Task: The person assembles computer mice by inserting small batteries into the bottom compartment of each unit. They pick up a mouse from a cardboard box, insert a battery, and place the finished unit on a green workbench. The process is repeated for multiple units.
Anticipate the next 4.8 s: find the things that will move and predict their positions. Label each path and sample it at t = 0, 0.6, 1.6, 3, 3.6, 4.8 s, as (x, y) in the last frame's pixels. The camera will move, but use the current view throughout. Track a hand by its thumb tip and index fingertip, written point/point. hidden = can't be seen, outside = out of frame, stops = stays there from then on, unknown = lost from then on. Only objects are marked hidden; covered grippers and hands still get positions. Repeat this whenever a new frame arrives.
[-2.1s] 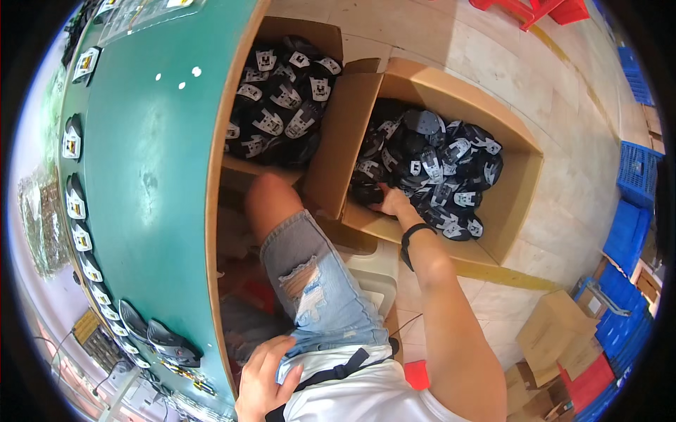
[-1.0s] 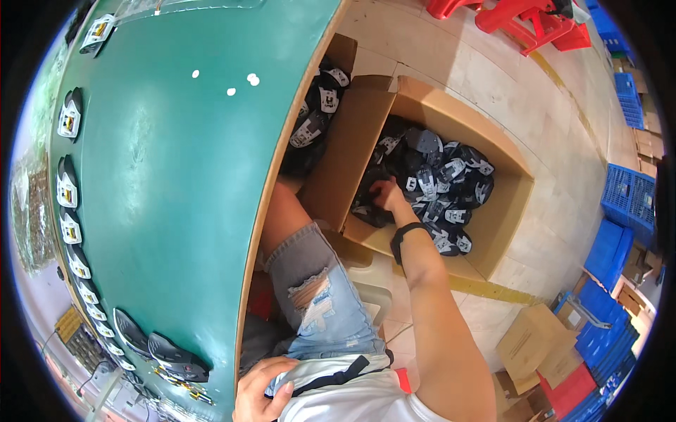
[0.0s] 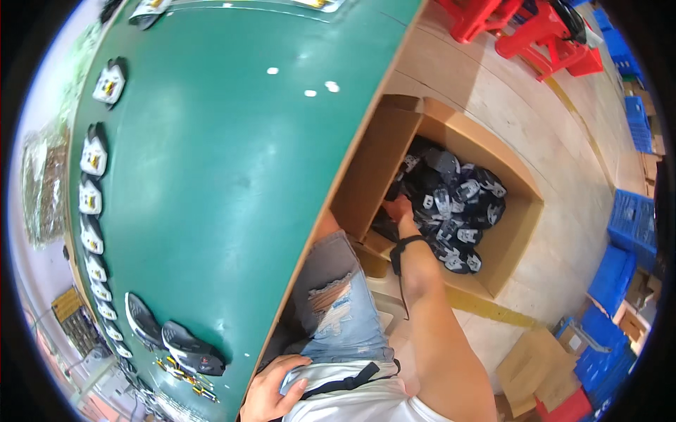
black and white mouse: hidden (412, 286) (121, 246) hidden hidden (151, 275)
black and white mouse: hidden (438, 262) hidden (208, 272) stops
left hand: (306, 383)/(305, 362) (332, 391)/(336, 373) (302, 391)/(300, 371) (214, 384)/(240, 366) (215, 383)/(244, 366) (239, 380)/(273, 348)
right hand: (375, 199)/(399, 198) (369, 322)/(404, 316) (131, 269)/(94, 268) (379, 237)/(387, 228) (371, 236)/(384, 227) (393, 221)/(393, 212)

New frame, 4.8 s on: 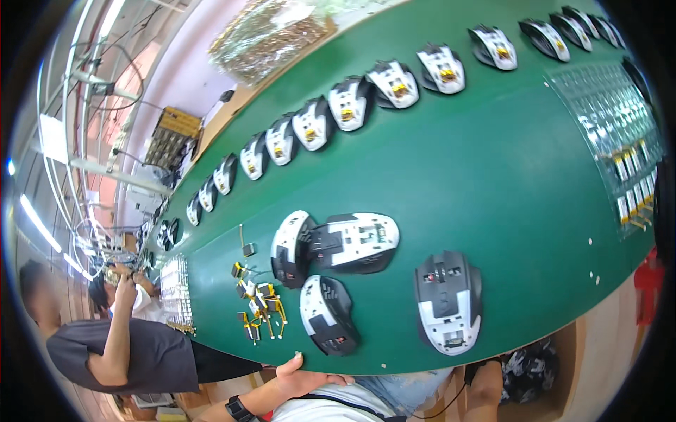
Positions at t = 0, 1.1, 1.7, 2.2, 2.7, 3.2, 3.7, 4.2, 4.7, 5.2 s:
black and white mouse: hidden (514, 312) (424, 192) (425, 185) stops
left hand: (295, 354)/(345, 356) (307, 340)/(356, 360) (311, 343)/(359, 359) (289, 333)/(332, 349) (262, 337)/(307, 349) (272, 341)/(308, 341) (264, 334)/(297, 343) (265, 336)/(305, 344) (264, 338)/(307, 335) (264, 342)/(306, 348)
right hand: (476, 336)/(481, 330) (544, 262)/(544, 216) (427, 149)/(444, 123) (540, 352)/(539, 352) (504, 355)/(516, 364) (511, 351)/(510, 361) (488, 365)/(510, 354) (484, 347)/(508, 344) (498, 334)/(510, 347) (494, 335)/(510, 347)

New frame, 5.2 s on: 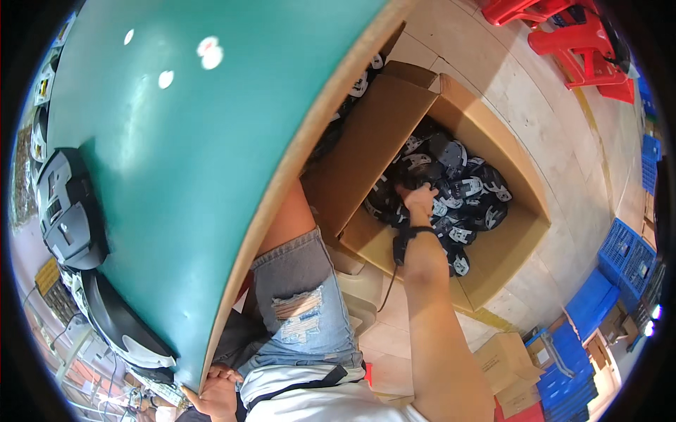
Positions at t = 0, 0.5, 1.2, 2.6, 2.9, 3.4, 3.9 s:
black and white mouse: hidden hidden (101, 331) (112, 355) stops
black and white mouse: hidden (440, 209) (129, 347) (182, 414) (184, 414) (184, 405) (186, 400)
small battery with yellow wire: (112, 332) (112, 332) (112, 332) (112, 332) (112, 332) (121, 294) (114, 285)
left hand: (179, 388)/(207, 366) (176, 378)/(210, 364) (239, 383)/(252, 370) (173, 408)/(166, 379) outside/(178, 393) outside/(169, 381) (199, 420)/(172, 379)
right hand: (396, 188)/(427, 186) (429, 222)/(442, 209) (148, 347)/(79, 327) outside/(156, 397) (147, 412)/(134, 394) (108, 298)/(102, 289) (101, 292)/(99, 283)

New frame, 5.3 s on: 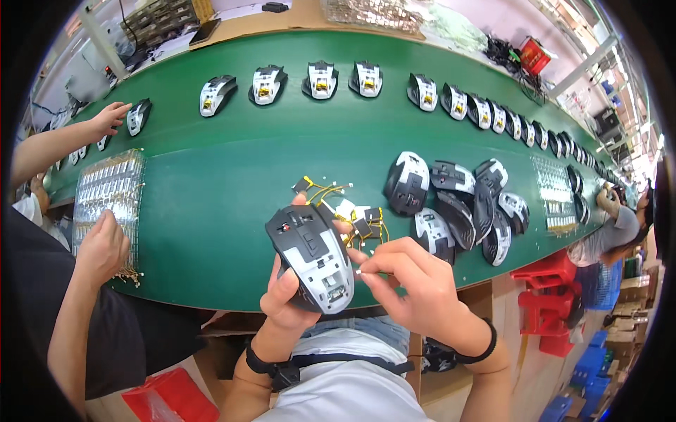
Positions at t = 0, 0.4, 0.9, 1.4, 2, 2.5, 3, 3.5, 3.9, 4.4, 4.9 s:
black and white mouse: (311, 258) (341, 263) (354, 265) (340, 260) (347, 268) (345, 257) (333, 253) (344, 260) (359, 262) (347, 256) (342, 250)
small battery with yellow wire: hidden hidden hidden hidden hidden (395, 285) (362, 284) (357, 299) (369, 294) (361, 282) (358, 268)
left hand: (290, 276)/(308, 201) (302, 267)/(318, 199) (322, 265)/(329, 206) (310, 248)/(327, 209) (300, 246)/(337, 216) (300, 239)/(335, 205) (286, 238)/(321, 207) (305, 244)/(341, 214) (316, 243)/(353, 216) (294, 247)/(326, 207) (284, 242)/(312, 203)
right hand: (368, 275)/(374, 266) (384, 309)/(380, 293) (384, 311)/(392, 303) (371, 299)/(374, 291) (371, 317)/(368, 305) (403, 292)/(400, 266) (359, 300)/(366, 274) (364, 309)/(368, 292) (367, 305)/(384, 292) (369, 300)/(379, 286) (360, 300)/(359, 273)

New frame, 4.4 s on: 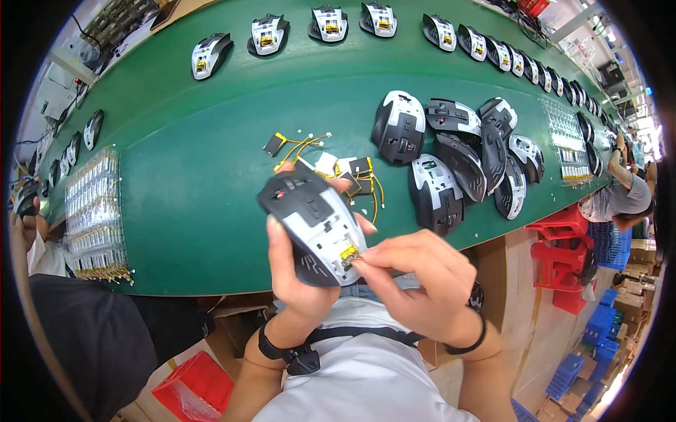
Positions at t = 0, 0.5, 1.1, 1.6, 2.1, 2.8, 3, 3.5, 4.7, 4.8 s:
black and white mouse: (399, 127) (399, 127) (399, 127) (399, 127) (399, 127) (399, 127) (399, 127) (399, 127) (472, 225) (462, 251)
black and white mouse: (314, 227) (311, 218) (311, 222) (304, 236) (317, 240) (187, 83) (158, 84) (168, 79) stops
small battery with yellow wire: (348, 253) (344, 235) (337, 251) (347, 276) (364, 280) (190, 89) (159, 91) stops
left hand: (262, 218)/(298, 164) (254, 213)/(284, 162) (257, 208)/(297, 156) (249, 259)/(268, 159) (270, 261)/(281, 161) (169, 64)/(196, 64) (145, 80)/(153, 84) (366, 118)/(355, 99) (428, 254)/(493, 215) (432, 279)/(489, 248)
right hand: (360, 273)/(369, 257) (353, 271)/(345, 242) (369, 283)/(358, 260) (349, 281)/(330, 272) (363, 281)/(336, 271) (412, 261)/(399, 230) (433, 263)/(425, 244) (445, 260)/(437, 263) (448, 229)/(435, 176) (435, 250)/(415, 198)

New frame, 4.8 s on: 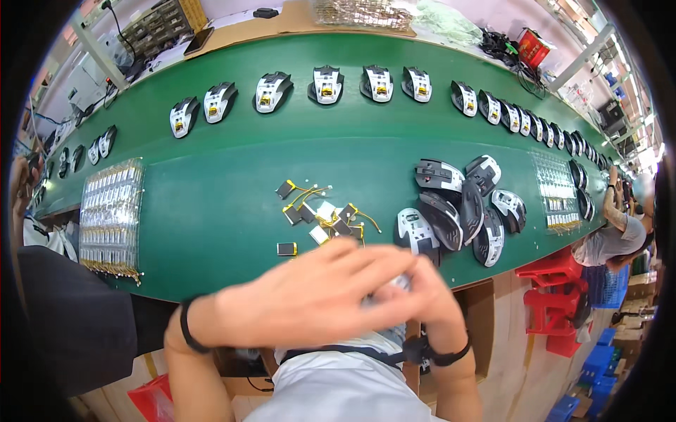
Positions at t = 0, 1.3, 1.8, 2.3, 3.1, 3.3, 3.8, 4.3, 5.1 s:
black and white mouse: (389, 292) (247, 265) (237, 262) (239, 261) (257, 289) (258, 293) (256, 295) (254, 266) (265, 271)
small battery with yellow wire: (285, 189) (285, 189) (285, 189) (264, 190) (244, 192) stops
small battery with yellow wire: (292, 214) (292, 214) (292, 214) (278, 211) (262, 172) stops
small battery with yellow wire: (306, 212) (306, 212) (306, 212) (290, 199) (319, 237) (329, 249) (357, 284) (355, 299) hidden
left hand: (365, 313)/(412, 291) (205, 241)/(256, 219) (194, 245)/(240, 216) (198, 241)/(244, 218) (281, 315)/(281, 246) (283, 323)/(283, 252) (273, 326)/(284, 249) (223, 249)/(275, 222) (227, 233)/(282, 226)
right hand: (374, 290)/(364, 246) (317, 189)/(318, 182) (324, 188)/(334, 182) (282, 171)/(287, 170) (289, 245)/(289, 242) (293, 259)/(293, 256) (307, 273)/(311, 268) (313, 278)/(308, 267) (316, 281)/(311, 277)

